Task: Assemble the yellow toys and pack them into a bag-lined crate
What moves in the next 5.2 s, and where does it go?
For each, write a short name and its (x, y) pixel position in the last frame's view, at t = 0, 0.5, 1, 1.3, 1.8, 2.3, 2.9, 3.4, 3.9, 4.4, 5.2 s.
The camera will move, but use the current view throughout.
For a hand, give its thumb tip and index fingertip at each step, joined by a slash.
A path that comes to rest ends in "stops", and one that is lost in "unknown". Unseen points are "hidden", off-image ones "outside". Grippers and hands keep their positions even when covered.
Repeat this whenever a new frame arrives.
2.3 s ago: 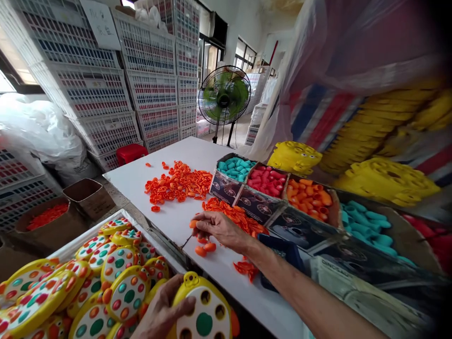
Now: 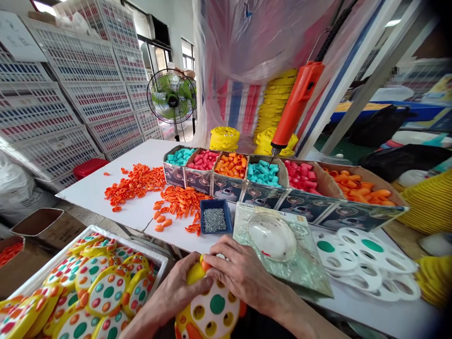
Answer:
yellow duck toy shell: (210, 301) (205, 301) (205, 277) (206, 267) (264, 220) (265, 226) (269, 228) stops
orange oval toy foot: (206, 265) (212, 270) (193, 236) (189, 229) hidden hidden hidden hidden hidden hidden hidden
orange plastic peg: hidden hidden hidden hidden hidden hidden hidden hidden (342, 177) (343, 182) (322, 212)
left hand: (213, 278)/(210, 275) (211, 286)/(209, 280) (204, 251)/(199, 246) (198, 235)/(196, 234) (208, 245)/(206, 228) (239, 242)/(237, 231) (271, 229)/(273, 223) (316, 179)/(313, 177) (315, 188)/(309, 182) (327, 185)/(320, 181) (309, 270)/(298, 266)
right hand: (208, 270)/(204, 264) (205, 281)/(209, 264) (216, 250)/(212, 231) (234, 245)/(224, 235) (282, 249)/(272, 233) (288, 254)/(275, 245) (352, 242)/(346, 228) (354, 186)/(363, 183) (340, 181)/(341, 175) (352, 180)/(351, 174) (336, 216)/(326, 209)

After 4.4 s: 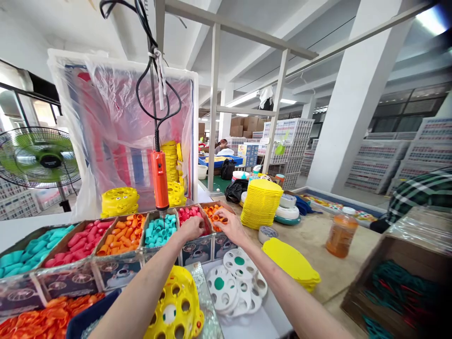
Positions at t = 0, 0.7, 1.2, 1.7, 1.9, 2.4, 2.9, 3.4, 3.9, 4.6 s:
orange plastic peg: (216, 223) (199, 267) (181, 282) (176, 293) stops
red plastic peg: hidden outside outside outside outside (166, 294) (160, 299) stops
left hand: (208, 229)/(205, 226) outside unknown
right hand: (215, 222)/(214, 218) (194, 277)/(191, 270) (176, 289)/(167, 288) (176, 294)/(166, 291) outside/(151, 336) (160, 302)/(161, 296) (161, 290)/(162, 292) (175, 232)/(174, 230) (160, 237)/(162, 235) (178, 226)/(171, 228)

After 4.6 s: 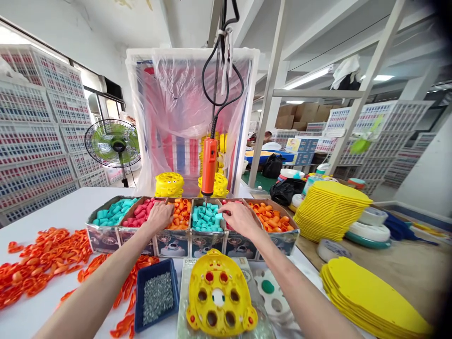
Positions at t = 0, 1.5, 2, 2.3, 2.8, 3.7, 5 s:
teal plastic peg: (220, 217) (207, 290) (209, 274) (208, 280) (203, 296) stops
orange plastic peg: hidden hidden (194, 299) (174, 316) (180, 322) (190, 327) (215, 315)
left hand: (175, 215)/(172, 213) (210, 301)/(216, 286) (194, 296)/(193, 280) (172, 317)/(170, 311) (178, 321)/(178, 312) outside/(185, 302) (173, 330)/(171, 312)
right hand: (225, 214)/(218, 214) (217, 285)/(203, 290) (212, 280)/(206, 270) (207, 289)/(204, 280) (207, 289)/(203, 286) outside/(189, 330) (213, 325)/(210, 316)

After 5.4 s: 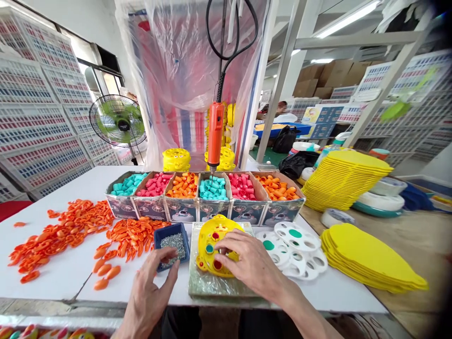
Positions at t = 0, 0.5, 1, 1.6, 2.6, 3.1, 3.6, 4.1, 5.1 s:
red plastic peg: hidden hidden hidden hidden hidden (146, 184) (172, 196) (227, 237) (237, 247)
teal plastic peg: hidden hidden hidden hidden hidden hidden (122, 180) (156, 244) (216, 284)
left hand: (176, 263)/(176, 255) (131, 211)/(132, 207) (126, 196)/(125, 193) (136, 200)/(134, 200) (135, 194)/(133, 193) (134, 189)/(131, 190) (127, 179)/(129, 180) (159, 243)/(160, 237) (209, 280)/(208, 272)
right hand: (216, 256)/(213, 254) (187, 199)/(185, 203) (172, 187)/(170, 188) (167, 187)/(165, 188) (147, 197)/(149, 193) (147, 187)/(144, 182) (172, 203)/(165, 191) (225, 242)/(216, 236) (216, 297)/(220, 275)

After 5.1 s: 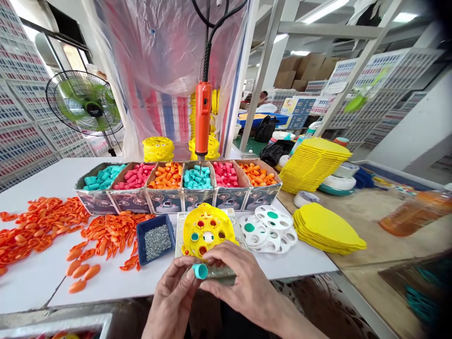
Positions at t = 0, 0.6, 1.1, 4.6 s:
teal plastic peg: (201, 271) (205, 270) (222, 243) (218, 246)
left hand: (194, 269)/(193, 261) (198, 270)/(198, 262) (205, 276)/(211, 272) (230, 275)/(243, 274)
right hand: (201, 284)/(205, 262) (204, 277)/(206, 268) (222, 251)/(218, 242) (278, 252)/(267, 257)

